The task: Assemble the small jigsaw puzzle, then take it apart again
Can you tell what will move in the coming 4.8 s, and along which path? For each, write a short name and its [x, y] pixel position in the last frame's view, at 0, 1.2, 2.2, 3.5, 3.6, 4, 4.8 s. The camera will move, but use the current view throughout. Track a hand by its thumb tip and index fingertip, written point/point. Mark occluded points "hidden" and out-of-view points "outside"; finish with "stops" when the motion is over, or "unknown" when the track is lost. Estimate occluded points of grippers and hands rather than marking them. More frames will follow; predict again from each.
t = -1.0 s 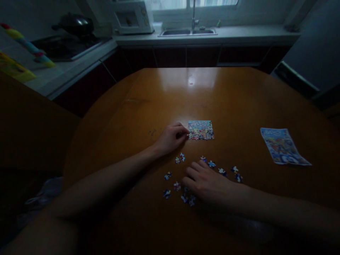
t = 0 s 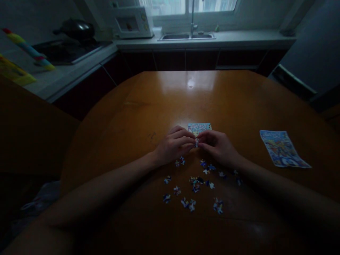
left hand: [194, 147]/[195, 145] [190, 145]/[190, 146] [185, 140]/[193, 144] stops
right hand: [199, 145]/[197, 140] [206, 142]/[201, 143] [208, 140]/[202, 140] stops

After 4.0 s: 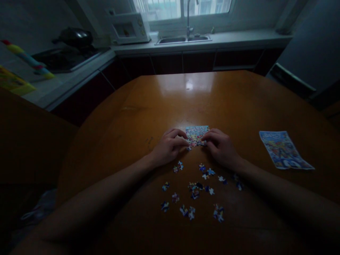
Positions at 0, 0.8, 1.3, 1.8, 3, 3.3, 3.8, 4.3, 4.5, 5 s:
left hand: [182, 143]/[191, 147] [184, 143]/[194, 144] [182, 141]/[192, 143] [178, 141]/[188, 140] [182, 144]/[189, 150] [183, 144]/[191, 149] [180, 143]/[193, 142] [183, 142]/[191, 145] [181, 141]/[188, 143] [178, 141]/[185, 146]

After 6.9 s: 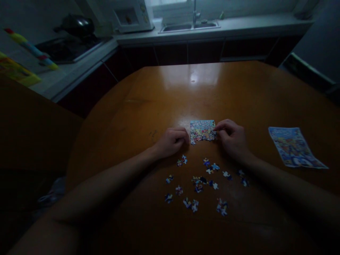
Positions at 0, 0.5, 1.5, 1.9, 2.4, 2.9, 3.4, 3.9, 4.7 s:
right hand: [221, 131]/[216, 133] [216, 136]/[212, 137] [207, 152]/[214, 161] [202, 162]/[207, 169] [207, 155]/[204, 157] [227, 123]/[224, 121] [227, 123]/[222, 122] [218, 141]/[215, 142] [225, 201]/[224, 205]

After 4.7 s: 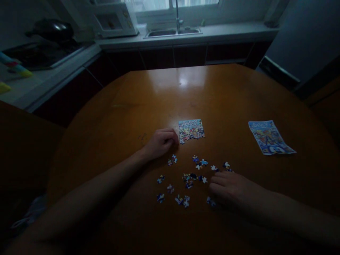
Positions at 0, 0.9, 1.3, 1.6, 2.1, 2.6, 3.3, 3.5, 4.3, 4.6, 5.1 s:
left hand: [171, 139]/[177, 146] [185, 144]/[185, 140] [185, 144]/[184, 141] [185, 144]/[185, 140] [177, 139]/[183, 143] [178, 140]/[183, 145] [179, 140]/[183, 144] [179, 140]/[183, 144] [179, 140]/[183, 145] [177, 140]/[183, 142] [178, 143]/[188, 141]
right hand: [215, 194]/[215, 198] [190, 141]/[188, 141] [190, 144]/[188, 144] [190, 145]/[186, 145] [190, 141]/[187, 143] [189, 142]/[188, 146] [190, 142]/[189, 144] [190, 143]/[190, 145] [190, 141]/[188, 145] [193, 140]/[187, 142] [196, 137]/[191, 141]

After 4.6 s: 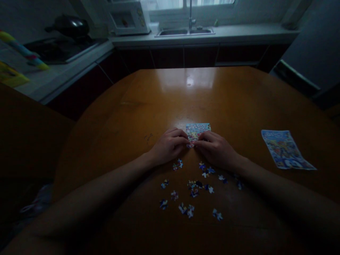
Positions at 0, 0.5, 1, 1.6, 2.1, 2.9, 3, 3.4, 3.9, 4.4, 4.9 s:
left hand: [183, 143]/[190, 146] [185, 147]/[195, 146] [185, 146]/[196, 144] [185, 145]/[195, 142] [184, 144]/[193, 143] [184, 144]/[195, 147] [184, 144]/[195, 147] [185, 145]/[195, 148] [184, 145]/[197, 144] stops
right hand: [201, 145]/[194, 146] [204, 142]/[198, 145] [206, 139]/[199, 141] [206, 139]/[198, 141] [207, 137]/[201, 141] [201, 144]/[197, 149] [201, 144]/[197, 149] [201, 144]/[196, 149] [208, 137]/[200, 140] [221, 128]/[213, 129] [219, 129]/[212, 131]

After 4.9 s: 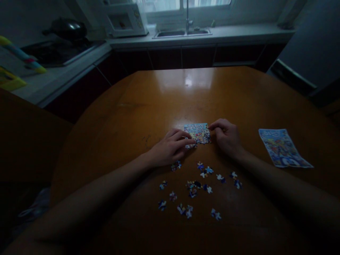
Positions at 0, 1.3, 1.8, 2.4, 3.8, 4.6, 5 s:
small pale multicoloured jigsaw piece: [173, 168] hidden hidden [193, 147] [206, 139] [198, 145] [197, 145]
left hand: [185, 149]/[197, 144] [172, 170]/[171, 166] [174, 164]/[174, 165] [193, 150]/[190, 143] [189, 150]/[195, 147] [185, 151]/[196, 148] [183, 151]/[196, 148]
right hand: [217, 129]/[210, 131] [215, 129]/[209, 132] [215, 129]/[209, 132] [196, 148]/[191, 146] [208, 142]/[205, 143] [202, 149]/[199, 151] [202, 147]/[200, 151]

